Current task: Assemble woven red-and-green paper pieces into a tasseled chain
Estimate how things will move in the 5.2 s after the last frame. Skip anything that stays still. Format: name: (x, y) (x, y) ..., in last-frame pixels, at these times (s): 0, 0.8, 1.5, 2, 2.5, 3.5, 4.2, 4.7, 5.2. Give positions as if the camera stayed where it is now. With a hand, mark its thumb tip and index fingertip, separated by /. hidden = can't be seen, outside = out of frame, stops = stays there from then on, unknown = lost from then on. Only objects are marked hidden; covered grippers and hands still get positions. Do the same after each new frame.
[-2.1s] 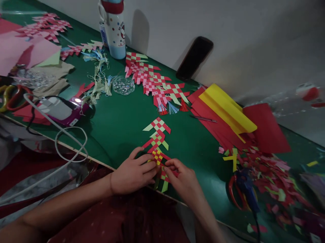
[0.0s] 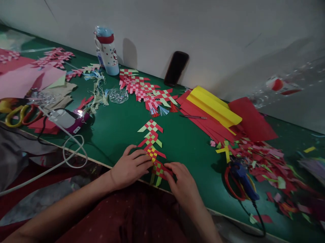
woven red, green and yellow paper chain: (152, 149) (152, 148) (152, 145) (153, 147) (153, 148) (153, 148) (153, 149) (157, 145) (151, 135)
left hand: (150, 171)/(154, 163) (146, 144)/(150, 139) (149, 122)/(149, 123) (151, 121)/(150, 122) (149, 126)/(149, 127) (147, 126)/(146, 127) (149, 126)/(147, 127) (150, 120)/(147, 121) (138, 112)/(137, 108)
right hand: (166, 170)/(163, 166) (168, 168)/(166, 164) (178, 167)/(175, 163) (170, 157)/(176, 142) (154, 147)/(154, 131) (154, 145)/(151, 141) unknown

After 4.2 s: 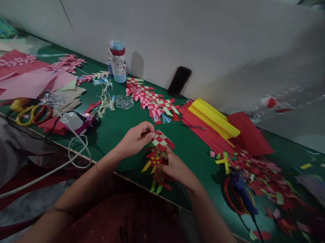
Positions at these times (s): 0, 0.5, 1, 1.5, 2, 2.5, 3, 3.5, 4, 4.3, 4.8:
woven red, green and yellow paper chain: (157, 156) (160, 152) (154, 142) (154, 143) (153, 144) (153, 147) (152, 147) (153, 130) (164, 123) (157, 141) (157, 139)
left hand: (154, 134)/(152, 135) (156, 128)/(154, 129) (143, 119)/(142, 115) (145, 141)/(152, 133) (141, 140)/(147, 131) (139, 129)/(141, 125) (134, 117)/(131, 129) (140, 109)/(151, 115) (140, 109)/(154, 117) (137, 113)/(144, 120) (144, 123)/(142, 123)

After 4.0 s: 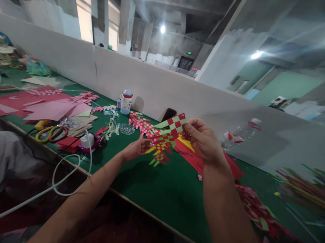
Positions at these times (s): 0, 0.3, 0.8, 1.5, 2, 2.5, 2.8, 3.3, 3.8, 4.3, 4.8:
woven red, green and yellow paper chain: (164, 140) (155, 159) stops
blue paper tassel: hidden hidden hidden hidden hidden hidden hidden hidden hidden (122, 114) (157, 155)
left hand: (143, 135)/(152, 142) (139, 138)/(143, 144) (144, 145)/(141, 146) (136, 147)/(134, 153) (111, 146)/(109, 138) (116, 143)/(114, 141) (120, 141)/(119, 136) (121, 132)/(119, 129) (121, 121)/(119, 120) (124, 105)/(123, 108) (158, 144)/(155, 148)
right hand: (185, 125)/(187, 127) (162, 140)/(165, 142) (161, 143)/(163, 145) (171, 148)/(176, 157) (170, 149)/(175, 157) (170, 150)/(175, 157) (170, 149)/(175, 157) (170, 150)/(176, 157) (171, 149)/(176, 157) (172, 149)/(176, 157) (160, 159)/(153, 155)

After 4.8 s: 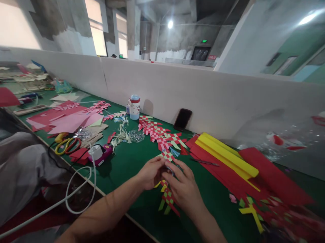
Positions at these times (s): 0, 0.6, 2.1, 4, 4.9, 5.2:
blue paper tassel: (167, 171) (184, 207) (174, 231) (168, 217) (172, 220) (172, 220)
left hand: (168, 156)/(164, 161) (189, 212)/(189, 200) (176, 224)/(177, 228) (178, 205)/(177, 209) (183, 208)/(180, 213) (183, 207)/(180, 213)
right hand: (172, 176)/(162, 171) (188, 204)/(182, 205) (176, 223)/(175, 241) outside outside outside

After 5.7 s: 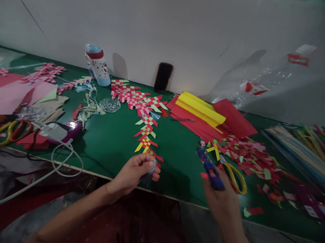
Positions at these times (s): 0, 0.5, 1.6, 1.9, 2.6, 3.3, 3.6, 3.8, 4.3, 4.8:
blue paper tassel: (149, 173) (153, 173) (176, 176) (170, 178) (155, 159) (154, 161) (154, 165) stops
left hand: (155, 161)/(153, 164) (155, 171)/(155, 171) (149, 172)/(151, 166) (149, 164)/(148, 166) (148, 157)/(149, 160) (148, 158)/(150, 162) (149, 160)/(151, 165) stops
right hand: (201, 174)/(206, 166) (168, 179)/(164, 168) (177, 174)/(175, 180) (170, 176)/(168, 183) (156, 157)/(155, 163) (155, 158)/(155, 163) stops

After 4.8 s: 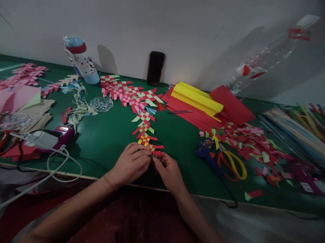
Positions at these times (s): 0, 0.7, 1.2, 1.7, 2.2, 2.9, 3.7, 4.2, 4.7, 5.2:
blue paper tassel: (154, 164) (156, 171) (159, 173) stops
blue hot glue gun: (209, 157) (209, 157) (209, 157) (209, 157) (209, 157) (209, 157) (209, 157) (209, 157) (209, 155) (236, 153)
left hand: (148, 160)/(150, 162) (148, 162)/(151, 161) (139, 160)/(152, 158) (145, 164)/(156, 161) (139, 158)/(153, 152) (132, 153)/(144, 147) (125, 146)/(131, 141) (127, 148)/(131, 143) (126, 146)/(131, 140) (138, 118)/(136, 116)
right hand: (153, 157)/(152, 159) (155, 163)/(153, 159) (177, 170)/(176, 175) (195, 164)/(192, 162) (164, 157)/(165, 159) unknown

